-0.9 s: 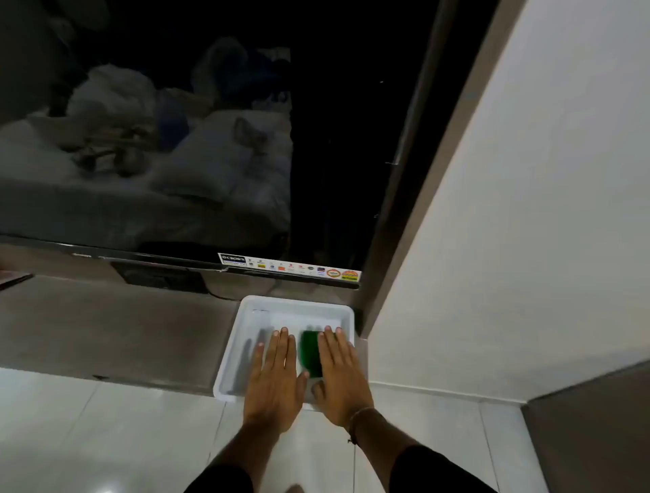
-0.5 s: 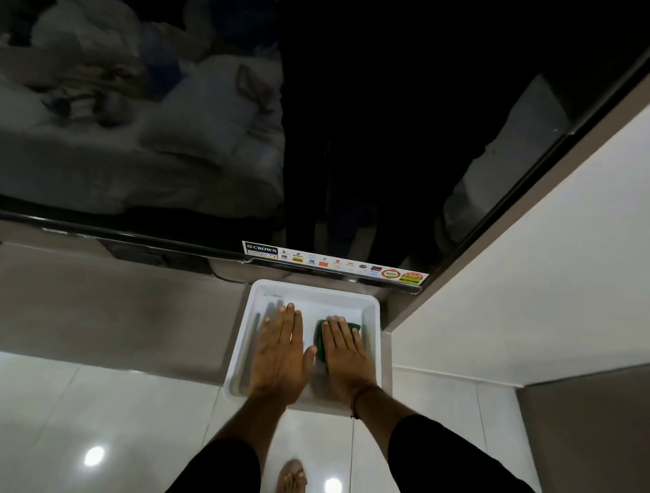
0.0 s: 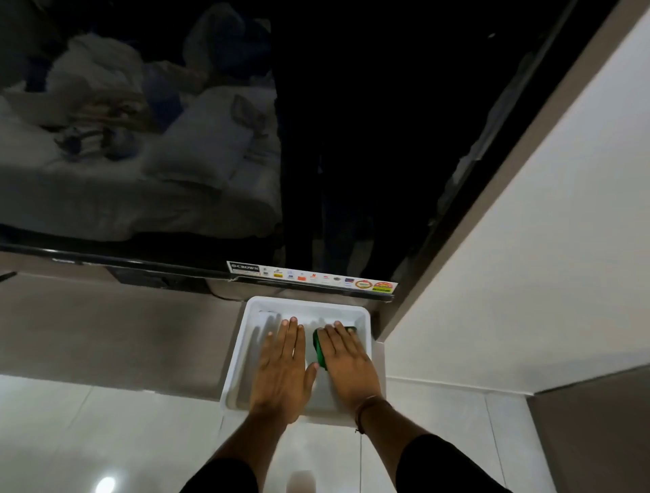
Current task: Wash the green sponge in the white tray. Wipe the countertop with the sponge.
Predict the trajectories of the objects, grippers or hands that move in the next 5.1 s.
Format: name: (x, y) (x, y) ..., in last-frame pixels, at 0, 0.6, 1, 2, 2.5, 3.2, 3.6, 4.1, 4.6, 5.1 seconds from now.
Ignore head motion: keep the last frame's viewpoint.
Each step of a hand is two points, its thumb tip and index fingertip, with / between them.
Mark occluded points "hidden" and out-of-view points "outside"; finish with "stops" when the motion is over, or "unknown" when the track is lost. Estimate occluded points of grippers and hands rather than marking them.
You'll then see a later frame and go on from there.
green sponge: (333, 346) outside outside outside outside outside outside outside outside outside
left hand: (319, 360)/(299, 323) outside/(625, 425) outside outside outside outside outside outside outside outside
right hand: (323, 369)/(324, 331) outside outside outside outside outside outside outside outside outside

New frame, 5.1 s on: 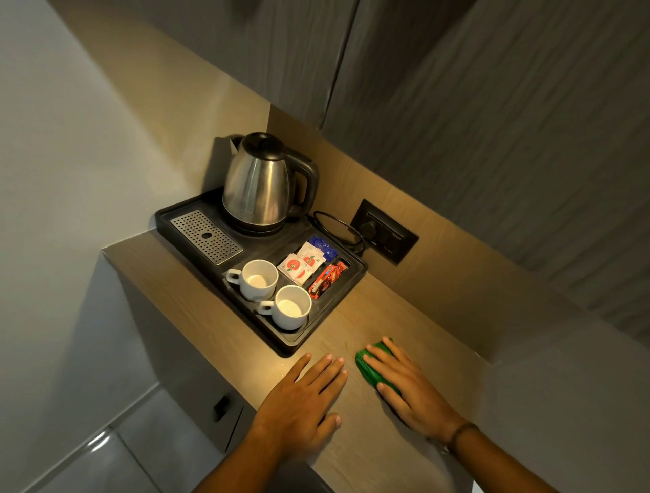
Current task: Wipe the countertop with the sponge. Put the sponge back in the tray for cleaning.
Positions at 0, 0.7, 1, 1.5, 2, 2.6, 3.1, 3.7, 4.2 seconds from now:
green sponge: (378, 366) (374, 343) (420, 374) (404, 399) (392, 454) (342, 472) outside hidden hidden
left hand: (342, 413)/(345, 368) (343, 414)/(346, 368) (344, 413)/(346, 367) (340, 415)/(344, 368) (340, 416)/(341, 371) outside/(192, 457) unknown
right hand: (380, 380)/(369, 352) (370, 364)/(364, 337) (415, 382)/(413, 354) (386, 415)/(392, 381) (377, 463)/(388, 422) outside/(326, 451) outside unknown

